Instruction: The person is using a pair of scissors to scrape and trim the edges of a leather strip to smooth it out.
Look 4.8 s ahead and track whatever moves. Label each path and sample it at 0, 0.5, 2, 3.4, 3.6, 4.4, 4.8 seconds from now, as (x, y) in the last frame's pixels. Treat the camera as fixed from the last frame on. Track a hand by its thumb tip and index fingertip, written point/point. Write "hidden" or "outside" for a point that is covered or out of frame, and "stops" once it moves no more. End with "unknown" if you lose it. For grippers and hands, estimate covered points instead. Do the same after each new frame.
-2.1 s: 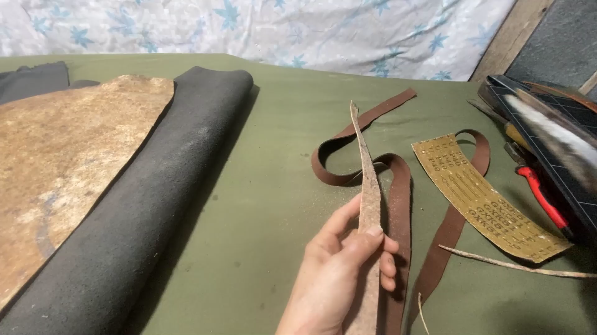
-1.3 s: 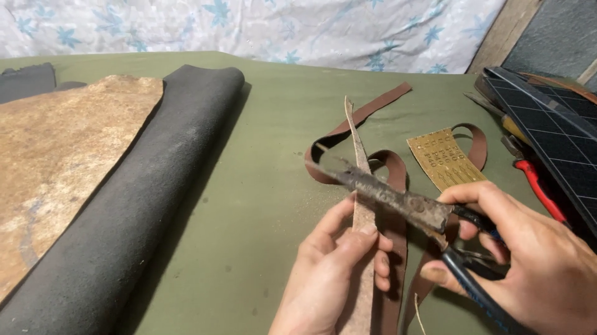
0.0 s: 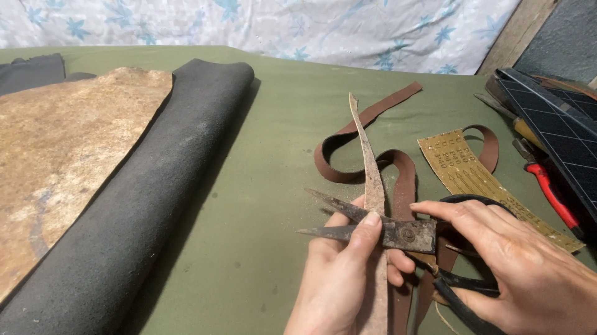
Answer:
tan mottled leather strip: (375, 205) (373, 205) (373, 204) (352, 215) (349, 213) (340, 206) (341, 206)
black-handled metal scissors: (410, 234) (411, 237) (408, 234) (387, 212) (384, 209) (374, 202) (373, 198)
left hand: (374, 215)/(385, 202) (370, 215)/(382, 214) (372, 215)/(379, 224) (347, 199)/(355, 206) (343, 196)/(354, 201) (334, 196)/(346, 203) (333, 196)/(338, 202)
right hand: (443, 283)/(415, 206) (455, 273)/(439, 200) (458, 321)/(430, 305) (454, 271)/(443, 256) (492, 322)/(465, 308) (529, 319)/(499, 301) (479, 332)/(448, 279)

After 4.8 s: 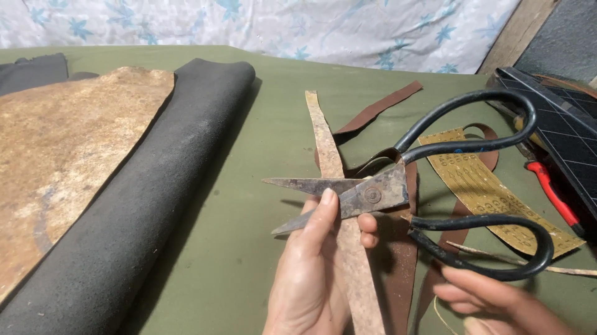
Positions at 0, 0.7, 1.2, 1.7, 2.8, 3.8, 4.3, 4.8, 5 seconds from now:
tan mottled leather strip: (340, 203) (337, 206) (349, 211) (376, 212) (366, 219) (370, 236) stops
black-handled metal scissors: (373, 195) (369, 196) (384, 198) (424, 221) (467, 237) (472, 236) stops
left hand: (333, 193)/(338, 199) (328, 193)/(333, 198) (344, 194)/(357, 171) (379, 205)/(410, 192) (386, 244)/(394, 222) (388, 243)/(401, 220) (387, 248)/(401, 219) (389, 245)/(402, 221) (390, 246)/(403, 223)
right hand: (479, 329)/(449, 277) (568, 287)/(534, 279) (467, 267)/(429, 220) (426, 211)/(404, 261) (472, 238)/(434, 209) (476, 235)/(444, 212) (476, 238)/(444, 214) stops

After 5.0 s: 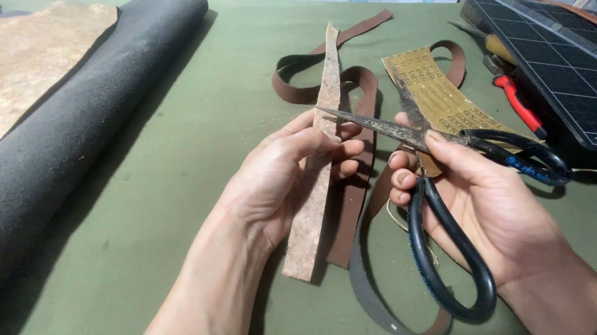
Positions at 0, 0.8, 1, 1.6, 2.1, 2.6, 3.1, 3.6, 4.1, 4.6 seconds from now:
tan mottled leather strip: (322, 144) (322, 143) (319, 135) (310, 131) (335, 133) (339, 141) (340, 152) (346, 154) (354, 146) (358, 148)
black-handled metal scissors: (427, 140) (426, 138) (426, 138) (444, 125) (427, 132) (437, 126) (417, 141) (428, 136) (441, 130) (457, 124)
left hand: (339, 146)/(354, 125) (334, 137)/(346, 116) (332, 128)/(345, 99) (314, 128)/(333, 81) (343, 140)/(365, 86) (350, 147)/(365, 117) (353, 149)/(374, 96) (359, 149)/(360, 125) (364, 149)/(384, 107) (366, 161)/(385, 114)
right hand: (432, 140)/(398, 120) (436, 136)/(395, 118) (436, 136)/(394, 118) (454, 126)/(416, 107) (432, 136)/(395, 108) (441, 126)/(427, 125) (422, 141)/(391, 119) (434, 135)/(406, 117) (446, 131)/(415, 110) (458, 128)/(429, 104)

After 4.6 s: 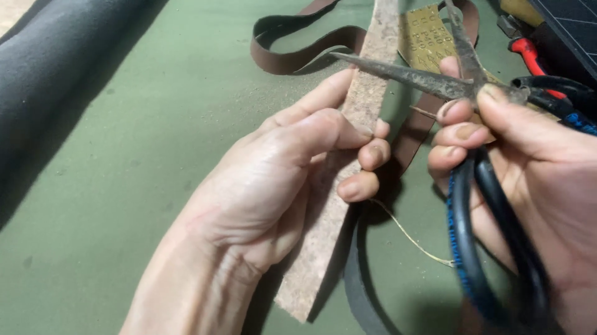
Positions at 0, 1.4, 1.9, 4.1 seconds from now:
tan mottled leather strip: (357, 126) (345, 125) (351, 123) (267, 103)
black-handled metal scissors: (479, 93) (440, 106) (487, 85) (389, 16)
left hand: (369, 142)/(393, 81) (361, 137)/(372, 51) (365, 139)/(399, 59) (252, 47)/(259, 60)
right hand: (482, 98)/(443, 69) (449, 108)/(406, 77) (484, 84)/(450, 64) (435, 171)/(475, 27)

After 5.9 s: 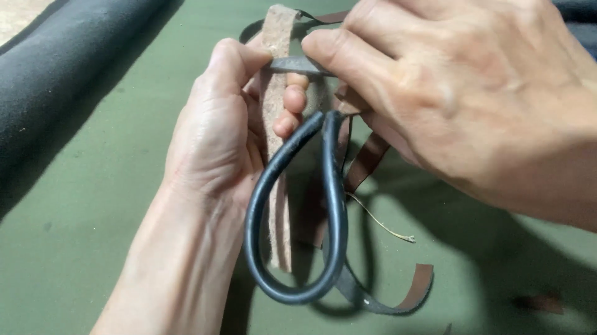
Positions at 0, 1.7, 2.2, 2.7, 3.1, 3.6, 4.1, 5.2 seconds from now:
tan mottled leather strip: (274, 98) (292, 103) (282, 168) (285, 125) (285, 134) (287, 133) (282, 140) (288, 157)
black-handled metal scissors: (340, 74) (408, 35) (367, 77) (386, 38) (354, 75) (356, 102) (348, 60) hidden
left hand: (270, 49)/(287, 93) (298, 84)/(302, 56) (308, 72)/(292, 71) (301, 82)/(304, 77) (313, 84)/(316, 104) (297, 70)/(313, 94) (302, 89)/(289, 129) (313, 100)/(309, 74)
right hand: (448, 81)/(453, 51) (397, 41)/(413, 58) (414, 77)/(443, 68) (393, 106)/(333, 46) (387, 91)/(340, 59) (374, 111)/(331, 81) (394, 88)/(349, 59) unknown

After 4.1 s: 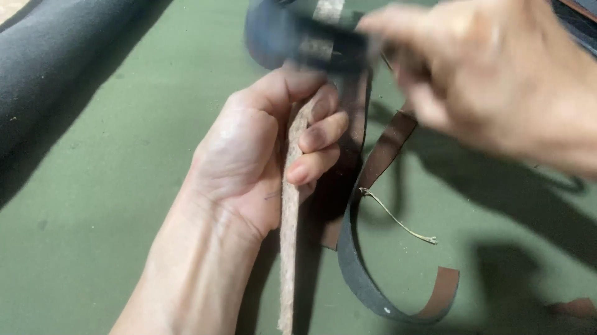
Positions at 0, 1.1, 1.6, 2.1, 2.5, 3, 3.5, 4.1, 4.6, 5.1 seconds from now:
tan mottled leather strip: (298, 126) (305, 144) (305, 171) (305, 153) (318, 139) (315, 139) (306, 160) (308, 150) (296, 148) (299, 155)
black-handled metal scissors: (368, 39) hidden (392, 65) (385, 38) (399, 44) (415, 15) (390, 81) (411, 74) (385, 50) (393, 70)
left hand: (321, 69)/(306, 113) (335, 80)/(330, 51) (314, 50)/(327, 97) (312, 55)/(337, 54) (324, 62)/(343, 64) (337, 88)/(350, 53) (328, 76)/(343, 41) (330, 92)/(351, 38) (322, 75)/(331, 65) (328, 71)/(328, 89)

